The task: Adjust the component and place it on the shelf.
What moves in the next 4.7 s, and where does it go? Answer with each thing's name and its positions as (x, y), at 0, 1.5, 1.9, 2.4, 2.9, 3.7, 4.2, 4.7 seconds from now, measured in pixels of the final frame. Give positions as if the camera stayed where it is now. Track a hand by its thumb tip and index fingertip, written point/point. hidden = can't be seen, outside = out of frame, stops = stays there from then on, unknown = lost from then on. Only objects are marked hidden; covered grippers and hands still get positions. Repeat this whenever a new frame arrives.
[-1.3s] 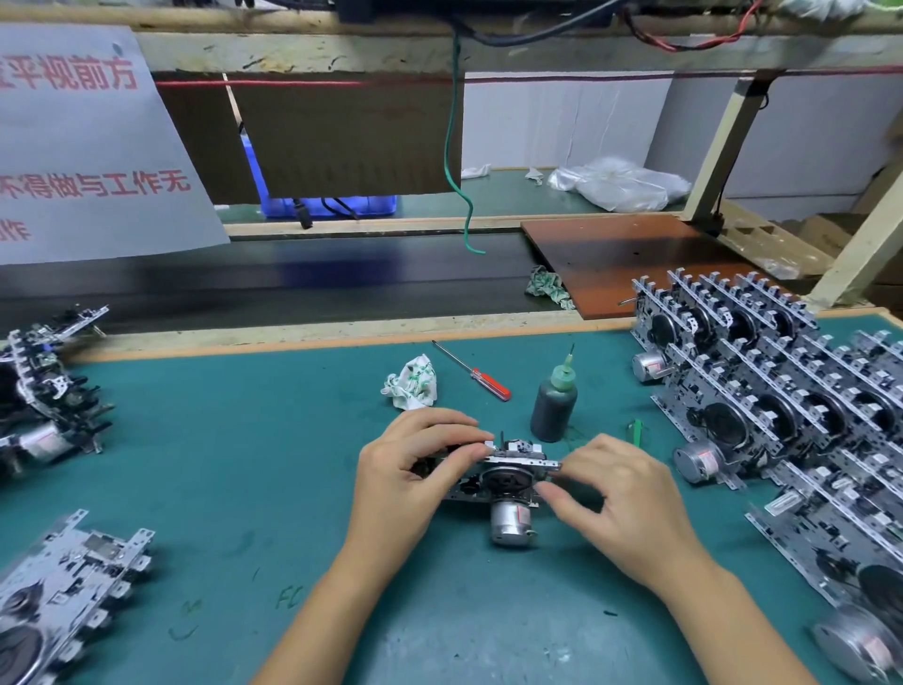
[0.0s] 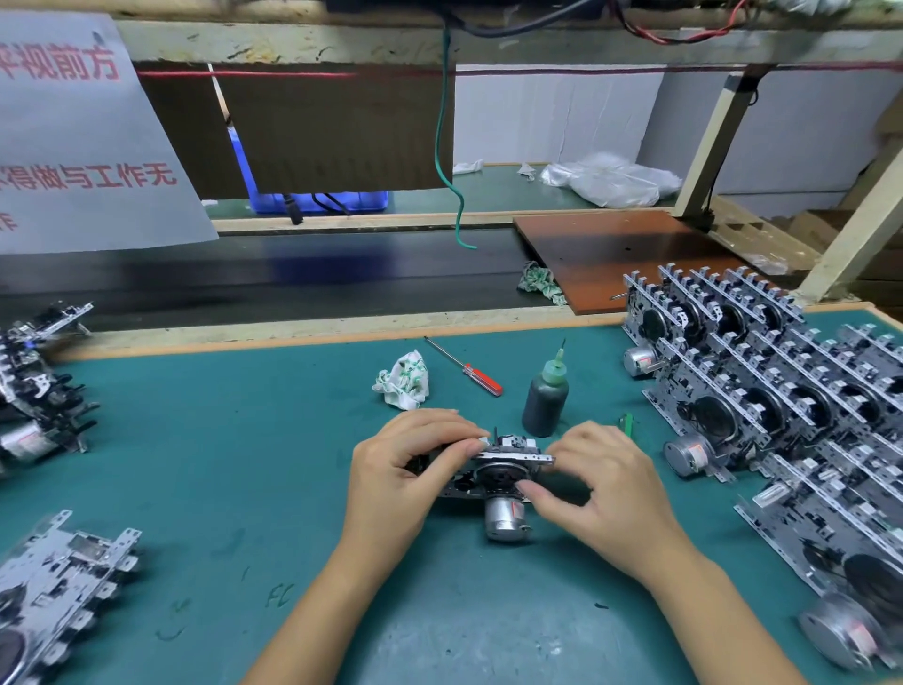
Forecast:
metal cassette mechanism with motor: (490, 479) (766, 432) outside outside outside hidden hidden hidden
metal cassette mechanism with motor: (42, 600) (42, 600) (42, 600) (42, 600) (42, 600) (42, 600) (44, 607) (271, 536)
left hand: (479, 440)/(485, 438) (809, 369)/(781, 357) outside outside outside (457, 494)/(470, 470) (77, 616)/outside (271, 631)/(251, 470)
right hand: (520, 477)/(543, 482) (830, 384)/outside outside outside outside (447, 488)/(469, 485) (109, 527)/(117, 513) (324, 490)/(306, 492)

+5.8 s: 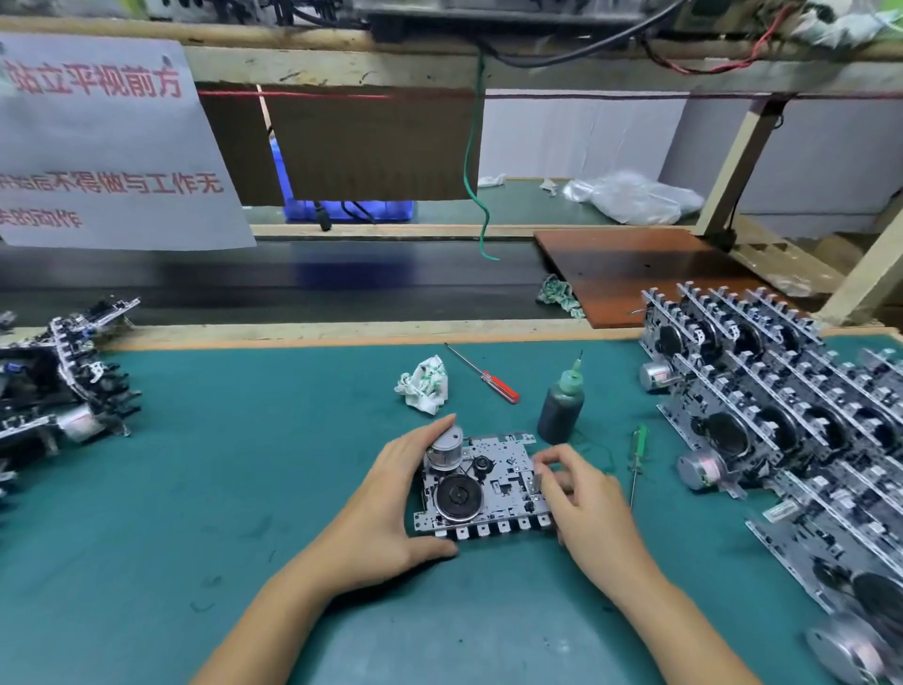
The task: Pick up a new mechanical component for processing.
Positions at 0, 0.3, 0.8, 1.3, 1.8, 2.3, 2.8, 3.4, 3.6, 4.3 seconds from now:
metal cassette mechanism with motor: (483, 484) (485, 483) (483, 490) (479, 486) (467, 478) (457, 480) (456, 468) (459, 467) (461, 467) (467, 471)
green-handled screwdriver: (635, 463) (635, 463) (635, 463) (635, 463) (635, 463) (613, 491) (585, 526) (581, 531) (580, 532) (589, 534)
left hand: (459, 549)/(456, 423) (475, 540)/(464, 413) (477, 578)/(471, 423) (471, 540)/(425, 393) (401, 385)/(524, 410) (402, 408)/(492, 445) (414, 411)/(497, 448) (420, 411)/(501, 446) (422, 412)/(500, 448) (428, 411)/(496, 445)
right hand: (533, 464)/(529, 478) (535, 466)/(530, 479) (504, 501)/(512, 415) (495, 542)/(480, 433) (506, 482)/(491, 495) (570, 480)/(580, 476) (494, 476)/(525, 519) (496, 478)/(522, 527) (496, 479)/(531, 531) (492, 478)/(559, 517)

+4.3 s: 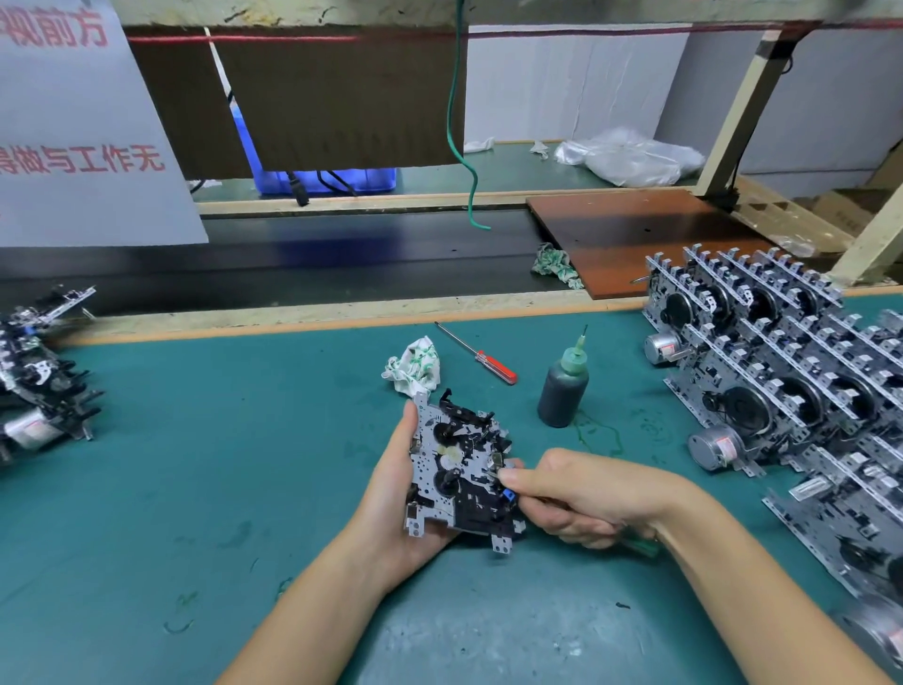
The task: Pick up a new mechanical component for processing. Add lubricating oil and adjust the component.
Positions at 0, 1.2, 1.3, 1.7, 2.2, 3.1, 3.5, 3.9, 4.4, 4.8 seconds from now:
metal cassette mechanism with motor: (463, 472) (435, 455) (441, 460) (447, 464) (447, 467) (448, 466) (447, 464) (448, 456) (463, 499) (505, 515)
green-handled screwdriver: (600, 528) (566, 471) stops
dark oil bottle with green nozzle: (563, 388) (563, 388) (563, 388) (560, 365) (582, 387) (576, 389) (581, 360) (558, 389) stops
left hand: (419, 399)/(494, 433) (383, 401)/(466, 415) (399, 405)/(476, 419) (408, 408)/(484, 424) (412, 410)/(488, 426) (413, 410)/(487, 427) (409, 410)/(484, 427) (363, 392)/(478, 423) (416, 399)/(523, 462) (423, 395)/(469, 485)
right hand: (492, 470)/(566, 512) (555, 370)/(598, 353) (537, 396)/(585, 358) (537, 373)/(549, 355) (568, 355)/(569, 390) (561, 357)/(567, 394) (568, 359)/(582, 352) (534, 404)/(548, 370) (565, 452)/(529, 395) (544, 595)/(572, 522)

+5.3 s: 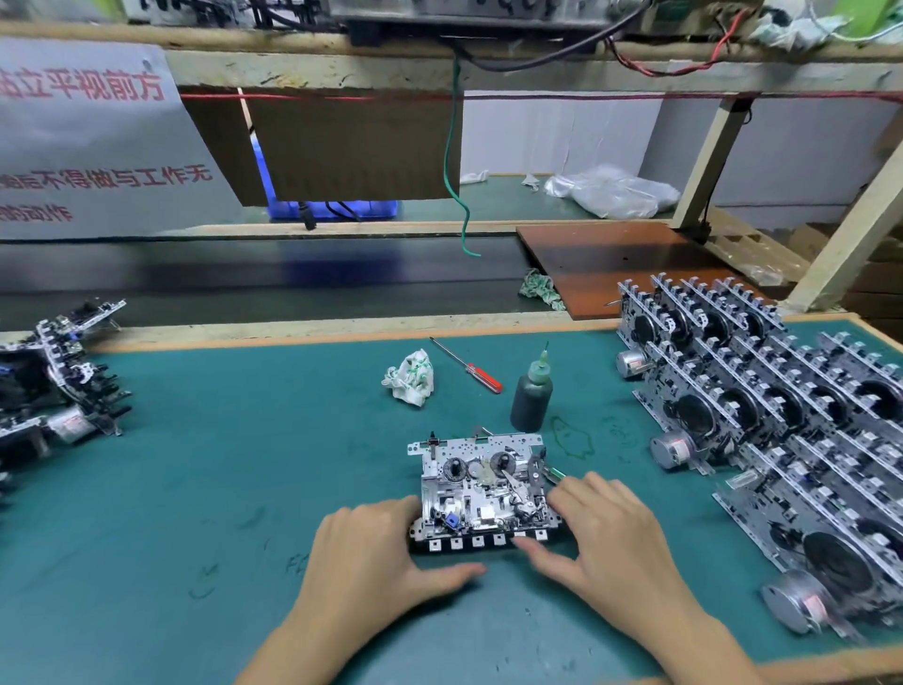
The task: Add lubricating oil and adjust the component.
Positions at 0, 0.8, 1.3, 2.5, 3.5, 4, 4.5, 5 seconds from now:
metal cassette mechanism with motor: (483, 491) (479, 498) (485, 511) (478, 505) (480, 524) (486, 523) stops
left hand: (486, 572)/(401, 549) (468, 557)/(392, 555) (468, 612)/(392, 586) (472, 591)/(395, 567) (419, 471)/(398, 559) (493, 504)/(504, 461) (490, 482)/(511, 477) (489, 480)/(509, 480)
right hand: (517, 531)/(559, 528) (503, 564)/(558, 546) (503, 561)/(564, 548) (508, 558)/(566, 558) (531, 478)/(549, 569) (503, 537)/(504, 491) (502, 530)/(499, 487) (523, 545)/(547, 533)

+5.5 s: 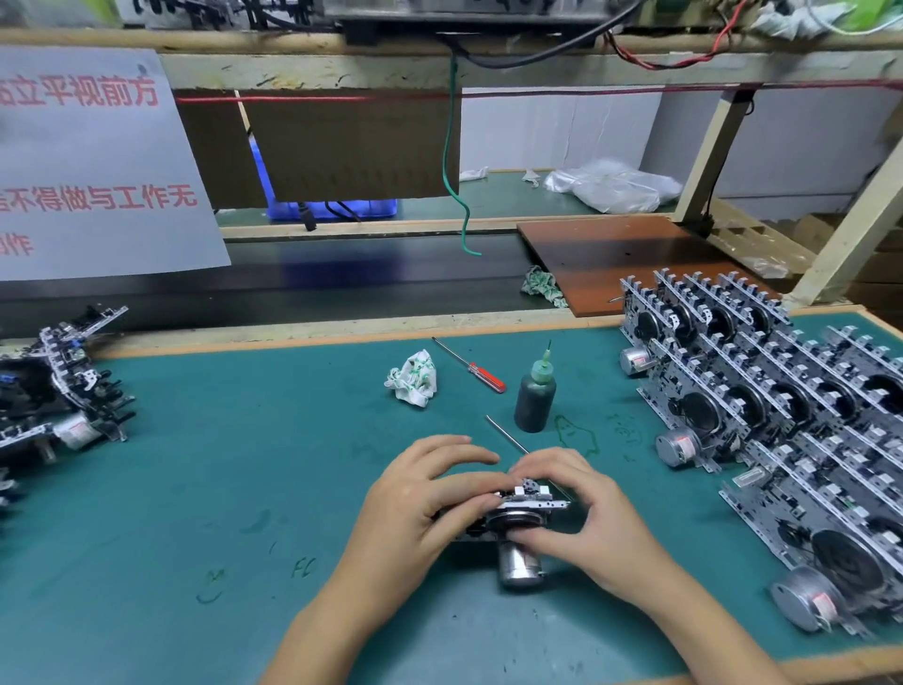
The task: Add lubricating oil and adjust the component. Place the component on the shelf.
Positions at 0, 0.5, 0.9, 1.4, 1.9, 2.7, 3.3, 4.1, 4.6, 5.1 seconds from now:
metal cassette mechanism with motor: (494, 520) (504, 527) (506, 533) (504, 532) outside outside outside outside outside outside
left hand: (493, 484)/(521, 474) (505, 491)/(529, 467) (509, 503)/(540, 462) (486, 496)/(477, 503) outside (893, 300)/outside (882, 318)/outside (885, 329)/(890, 325) outside/(902, 334) outside
right hand: (503, 535)/(500, 491) (530, 548)/(518, 479) (543, 575)/(516, 483) (516, 502)/(562, 509) outside outside outside outside outside (900, 327)/outside

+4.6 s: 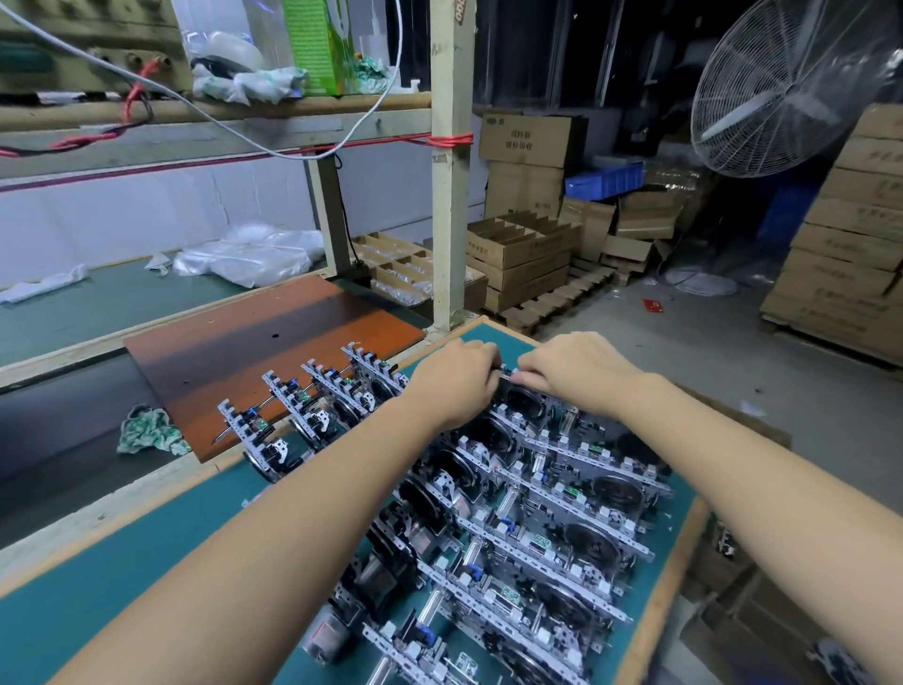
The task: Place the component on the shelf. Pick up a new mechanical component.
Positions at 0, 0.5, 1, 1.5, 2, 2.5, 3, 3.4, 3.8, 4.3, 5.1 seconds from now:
metal cassette mechanism with motor: (508, 400) (477, 410) hidden hidden hidden hidden hidden hidden hidden hidden hidden
left hand: (498, 360)/(493, 357) (471, 391)/(474, 363) unknown
right hand: (501, 365)/(535, 375) (448, 398)/(465, 380) unknown

